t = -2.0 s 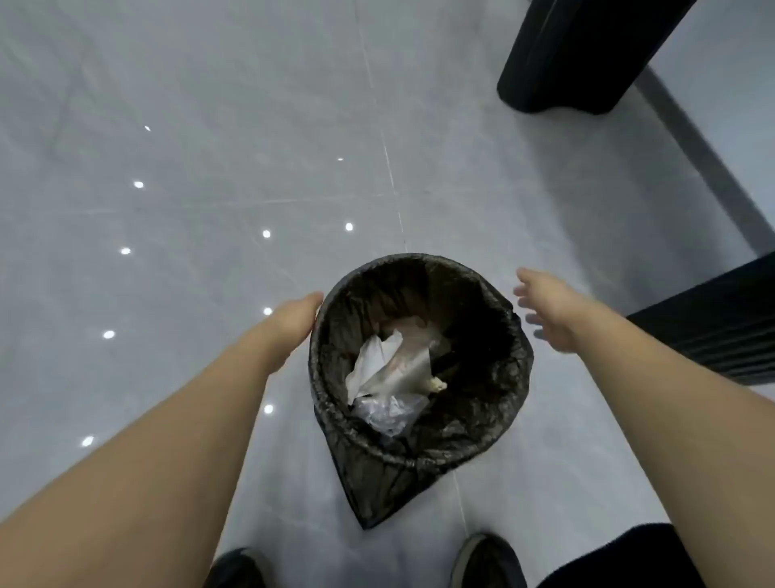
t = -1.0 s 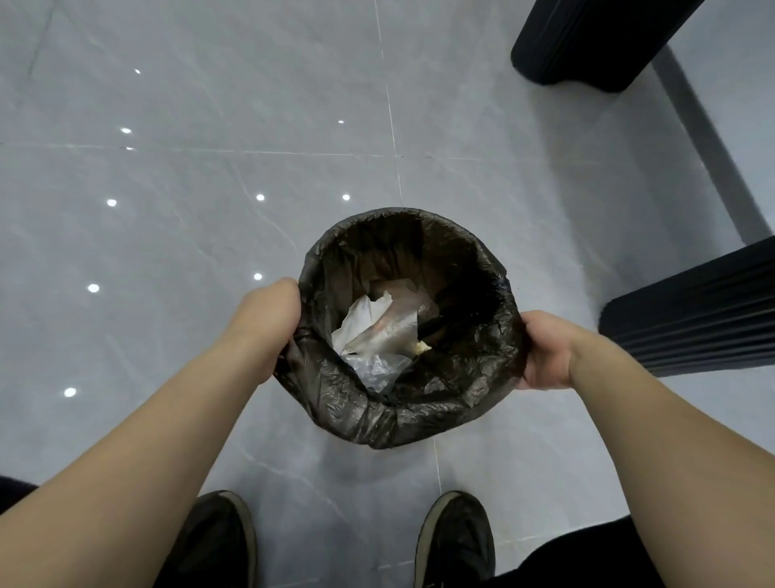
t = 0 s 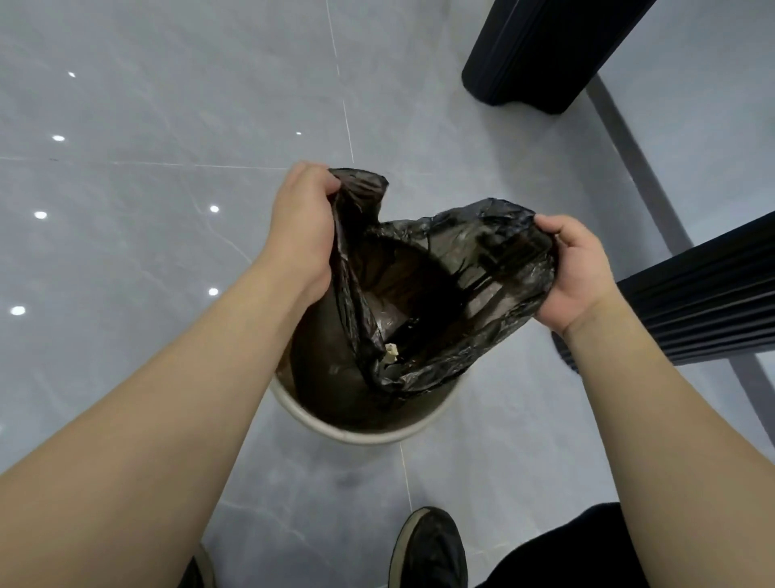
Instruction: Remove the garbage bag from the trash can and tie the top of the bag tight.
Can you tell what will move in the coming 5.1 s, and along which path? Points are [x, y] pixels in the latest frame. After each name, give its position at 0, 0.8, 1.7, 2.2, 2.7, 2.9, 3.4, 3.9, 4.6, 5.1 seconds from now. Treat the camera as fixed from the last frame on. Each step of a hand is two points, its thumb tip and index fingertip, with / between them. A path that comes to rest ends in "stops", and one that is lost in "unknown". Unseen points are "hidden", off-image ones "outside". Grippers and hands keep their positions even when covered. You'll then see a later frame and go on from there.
black garbage bag: [430, 291] [515, 165] [464, 213] [446, 221] [442, 233] [446, 242] [436, 249] [482, 237] [469, 249] [443, 257]
left hand: [338, 188]/[339, 184] outside [453, 193]/[417, 188] [424, 209]/[426, 208] [399, 206]/[401, 210] [399, 207]/[395, 212] [386, 221]/[389, 218] [437, 230]/[433, 222] [443, 212]/[452, 214] [444, 210]/[442, 211]
right hand: [527, 221]/[495, 217] outside/[758, 69] [556, 203]/[545, 201] [540, 206]/[541, 190] [503, 261]/[499, 254] [494, 275]/[499, 285] [467, 266]/[479, 283] [534, 224]/[530, 222] [481, 250]/[494, 227] [443, 258]/[448, 255]

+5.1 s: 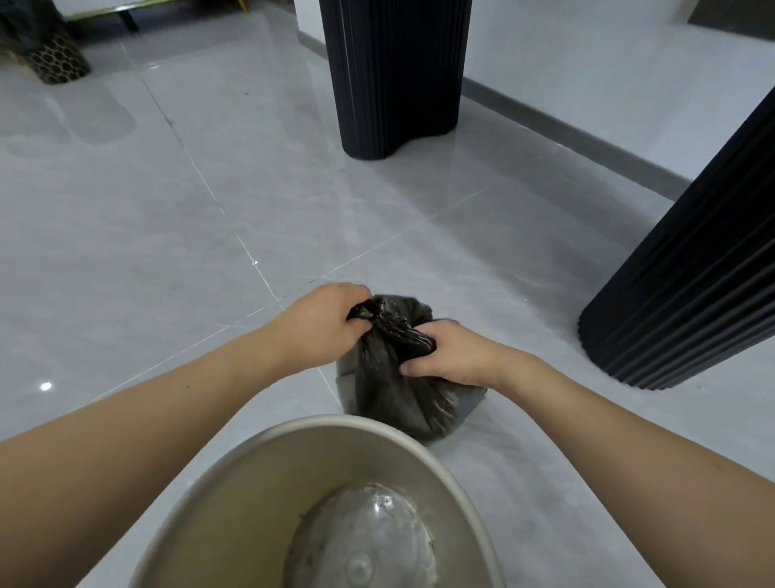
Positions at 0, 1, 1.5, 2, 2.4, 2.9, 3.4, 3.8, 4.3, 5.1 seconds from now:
black garbage bag: [400, 370] [409, 367] [395, 344] [402, 367] [395, 366] [388, 367] [401, 370] [391, 368] [395, 365] [396, 373]
left hand: [367, 318]/[365, 320] [374, 303]/[378, 308] [368, 296]/[376, 295] [363, 315]/[374, 312] [356, 311]/[366, 307] [386, 310]/[389, 322] [388, 339]/[383, 342] [361, 325]/[382, 311] [368, 332]/[372, 321] [364, 326]/[379, 316]
right hand: [400, 371]/[404, 363] [414, 344]/[424, 351] [424, 319]/[417, 303] [424, 326]/[412, 321] [414, 341]/[404, 336] [424, 333]/[404, 308] [409, 317]/[407, 338] [411, 330]/[406, 349] [413, 342]/[417, 352] [416, 335]/[421, 347]

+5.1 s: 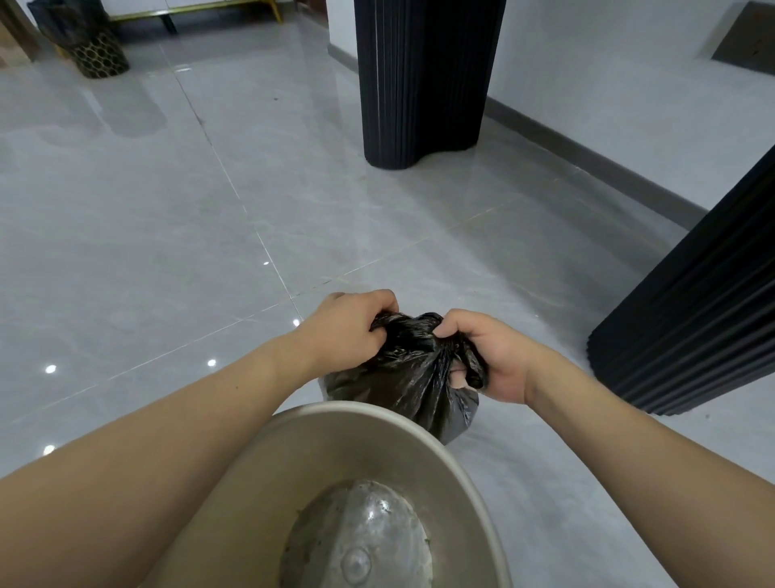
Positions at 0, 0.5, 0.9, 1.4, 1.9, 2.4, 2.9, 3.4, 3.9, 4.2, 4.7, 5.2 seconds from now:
black garbage bag: [408, 373] [409, 370] [419, 371] [425, 377] [420, 360] [423, 369] [408, 359] [431, 343] [412, 345] [409, 365] [413, 390] [411, 386]
left hand: [379, 326]/[394, 318] [395, 328]/[387, 300] [406, 326]/[403, 331] [428, 296]/[410, 317] [399, 281]/[402, 298] [348, 313]/[351, 322] [342, 323]/[317, 338] [386, 350]/[372, 362] [400, 330]/[391, 342] [411, 332]/[395, 343] [388, 308]/[391, 318] [382, 320]/[392, 327]
right hand: [430, 338]/[435, 349] [437, 330]/[431, 346] [434, 321]/[429, 339] [442, 308]/[437, 329] [456, 291]/[460, 329] [456, 314]/[481, 342] [460, 344]/[501, 369] [466, 313]/[451, 318] [417, 358]/[422, 341] [409, 354]/[429, 364] [423, 361]/[426, 371] [423, 351]/[413, 325]

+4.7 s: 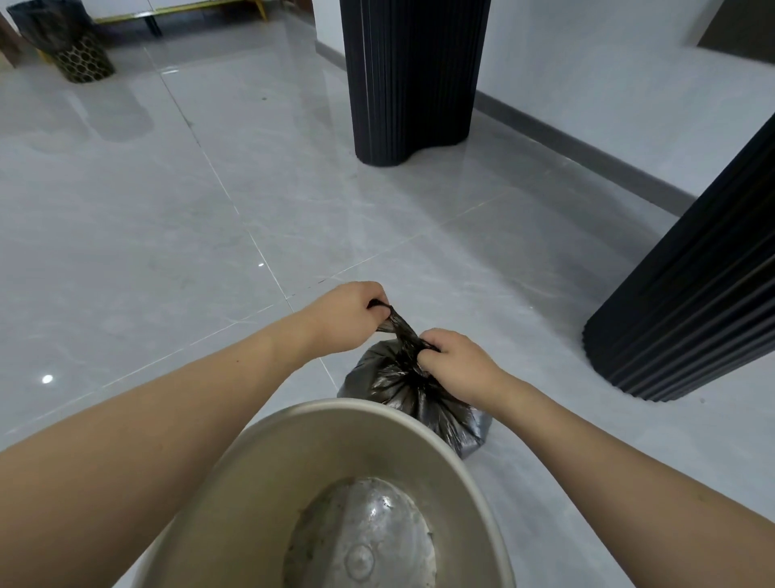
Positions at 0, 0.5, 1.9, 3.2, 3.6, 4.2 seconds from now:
black garbage bag: [412, 386] [409, 382] [416, 369] [431, 374] [421, 357] [408, 348]
left hand: [383, 305]/[387, 315] [378, 317]/[388, 324] [400, 321]/[402, 322] [416, 330]/[413, 341] [374, 299]/[363, 323] [355, 300]/[369, 308]
right hand: [420, 357]/[424, 366] [419, 347]/[409, 321] [426, 320]/[422, 325] [451, 328]/[456, 329] [469, 322]/[454, 319] [435, 357]/[447, 346]

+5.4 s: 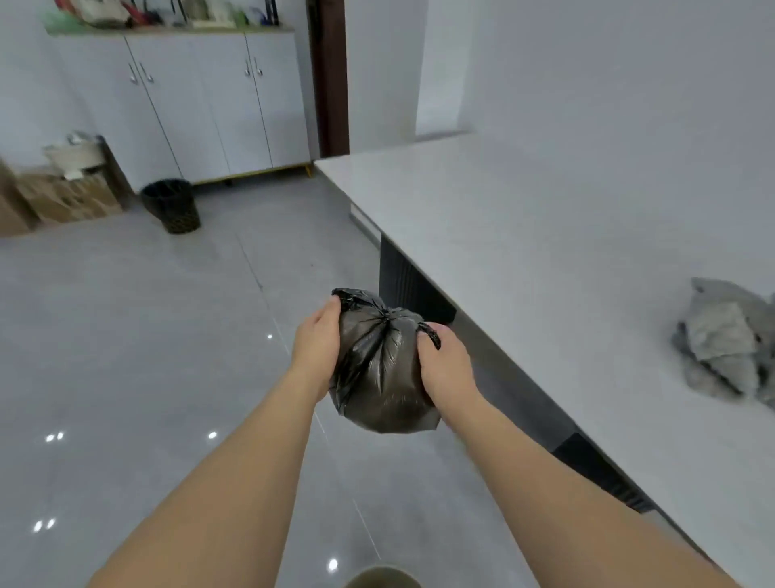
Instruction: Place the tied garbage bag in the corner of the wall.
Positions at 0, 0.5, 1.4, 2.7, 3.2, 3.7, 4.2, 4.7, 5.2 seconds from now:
black garbage bag: [384, 364] outside outside outside outside outside outside [289, 6] [348, 165]
left hand: [337, 296]/[351, 314] outside outside outside outside outside outside [303, 14]/[302, 14] [352, 160]/[354, 164]
right hand: [422, 330]/[415, 323] outside outside outside outside outside outside [314, 12]/[318, 11] [359, 162]/[362, 159]

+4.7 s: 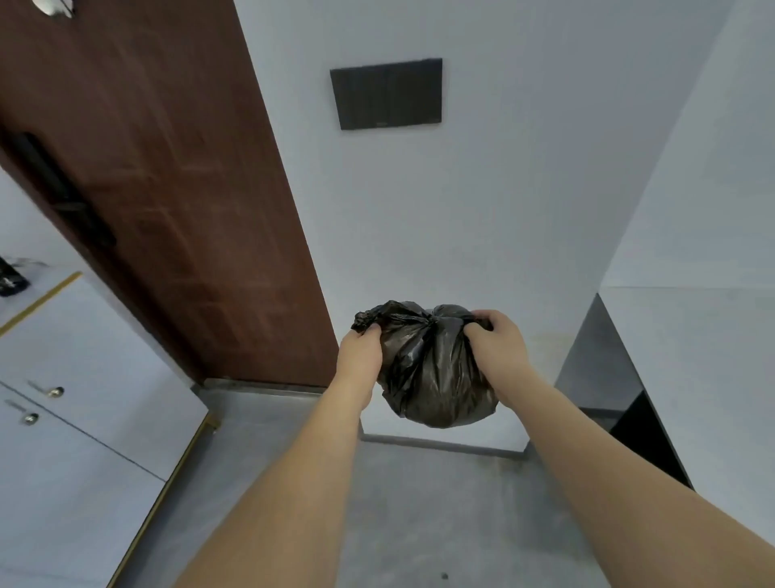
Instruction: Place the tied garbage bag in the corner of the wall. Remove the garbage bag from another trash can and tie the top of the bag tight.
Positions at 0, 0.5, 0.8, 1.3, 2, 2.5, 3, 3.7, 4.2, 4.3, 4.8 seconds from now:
black garbage bag: [432, 364] [455, 435] [476, 475] [492, 481] [485, 462] [485, 462] [485, 462] hidden hidden hidden hidden
left hand: [375, 327]/[383, 330] [435, 416]/[439, 417] [457, 457]/[462, 456] [476, 465]/[479, 464] [427, 403]/[422, 396] [359, 214]/[347, 195] [242, 258]/[220, 233] outside outside outside outside
right hand: [470, 328]/[461, 317] [472, 419]/[469, 410] [489, 463]/[487, 457] [504, 464]/[503, 461] [466, 410]/[471, 400] [434, 228]/[442, 204] [339, 258]/[343, 229] outside outside outside outside

